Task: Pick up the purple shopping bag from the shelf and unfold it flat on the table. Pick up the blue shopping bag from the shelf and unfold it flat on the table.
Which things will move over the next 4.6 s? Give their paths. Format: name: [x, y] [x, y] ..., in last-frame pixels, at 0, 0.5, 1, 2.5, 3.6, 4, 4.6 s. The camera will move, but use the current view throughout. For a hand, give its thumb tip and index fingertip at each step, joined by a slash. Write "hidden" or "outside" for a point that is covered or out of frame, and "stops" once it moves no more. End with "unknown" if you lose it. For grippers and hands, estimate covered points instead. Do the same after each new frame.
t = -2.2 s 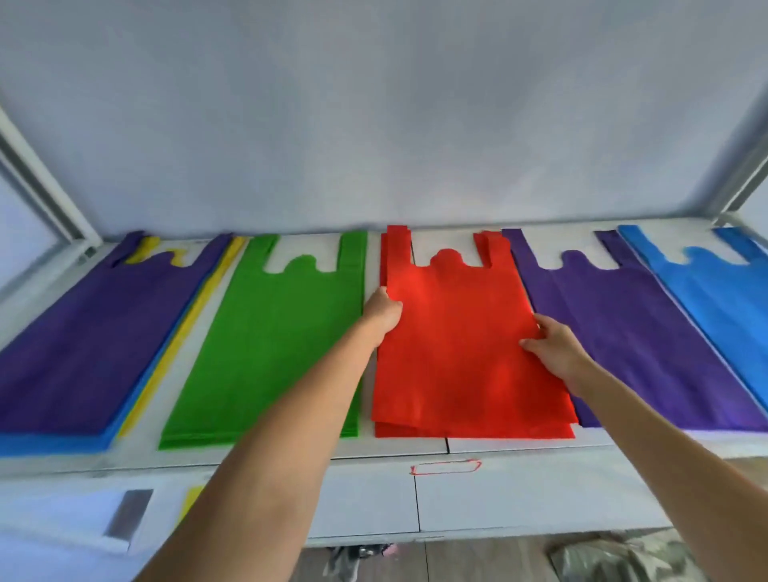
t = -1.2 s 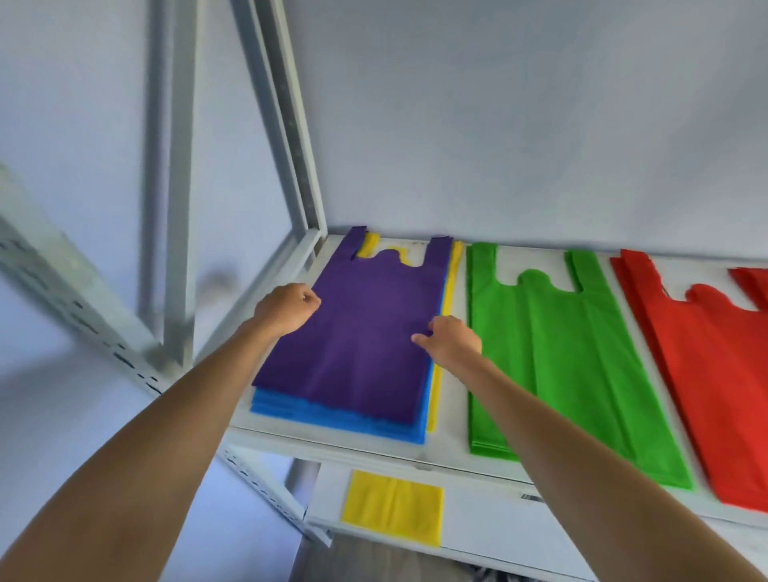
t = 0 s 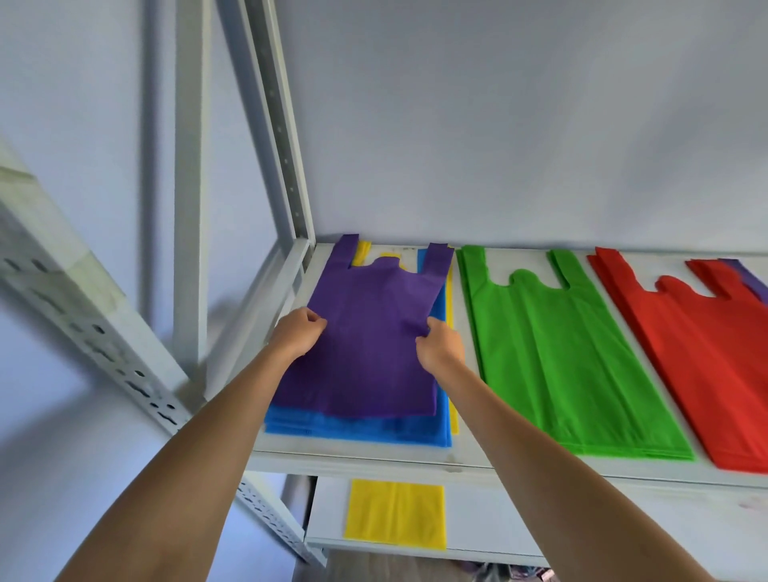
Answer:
purple shopping bag: [366, 336] [405, 340] [702, 254] outside stops
blue shopping bag: [360, 428] [360, 428] [360, 428] [360, 428] [371, 351] [383, 342] [686, 290]
left hand: [322, 320]/[317, 322] [370, 316]/[365, 326] [601, 210]/[613, 219] [666, 270]/[647, 282] [328, 356]/[305, 340] [312, 331]/[303, 338] [548, 243]/[563, 253]
right hand: [426, 341]/[420, 338] [474, 347]/[469, 336] outside outside [410, 349]/[420, 342] [433, 345]/[425, 326] [745, 275]/[737, 268]

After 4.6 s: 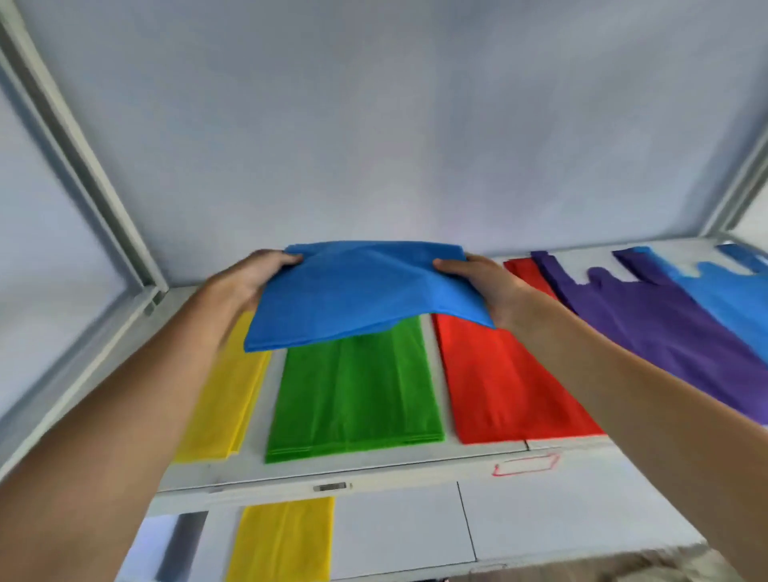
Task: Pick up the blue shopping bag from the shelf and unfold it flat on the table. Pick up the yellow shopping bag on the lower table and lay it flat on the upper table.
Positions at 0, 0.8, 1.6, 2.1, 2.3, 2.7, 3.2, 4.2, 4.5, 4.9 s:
blue shopping bag: [366, 288] outside outside stops
yellow shopping bag: [282, 540] [282, 540] [282, 540] [282, 540] [282, 540] [282, 540] [293, 511] [146, 427] [56, 174] [188, 313]
left hand: [301, 262]/[308, 269] outside [757, 280]/[750, 294] [469, 412]/[460, 378] [312, 553]/[326, 521] [217, 581]/[229, 563] [255, 528]/[234, 529] [61, 386]/[85, 398] outside [114, 320]/[121, 322]
right hand: [433, 269]/[424, 264] outside outside [561, 422]/[559, 380] [423, 572]/[425, 512] [326, 581]/[333, 555] [318, 541]/[342, 525] [201, 366]/[196, 373] [102, 152]/[127, 147] [222, 354]/[243, 343]

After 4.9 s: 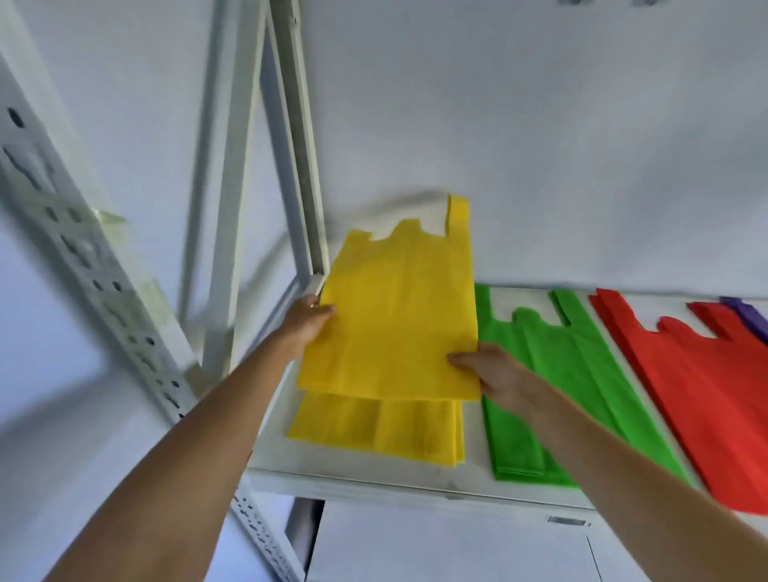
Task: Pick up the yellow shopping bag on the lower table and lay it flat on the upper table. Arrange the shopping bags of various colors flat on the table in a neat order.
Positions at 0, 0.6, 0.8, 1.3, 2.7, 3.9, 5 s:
red shopping bag: [708, 396] [708, 396] [708, 396] [708, 396] [747, 417] [733, 411] [733, 411]
purple shopping bag: [750, 316] [750, 316] [750, 316] [750, 316] [750, 316] outside outside
yellow shopping bag: [396, 312] [391, 376] [390, 378] [397, 382] [397, 382] [397, 382] hidden
left hand: [334, 309]/[331, 311] [337, 362]/[315, 359] [336, 380]/[316, 368] [383, 347]/[371, 335] [670, 364]/[630, 353] outside outside
right hand: [445, 361]/[449, 351] [444, 405]/[464, 396] [448, 407]/[457, 408] [556, 388]/[552, 369] outside outside outside

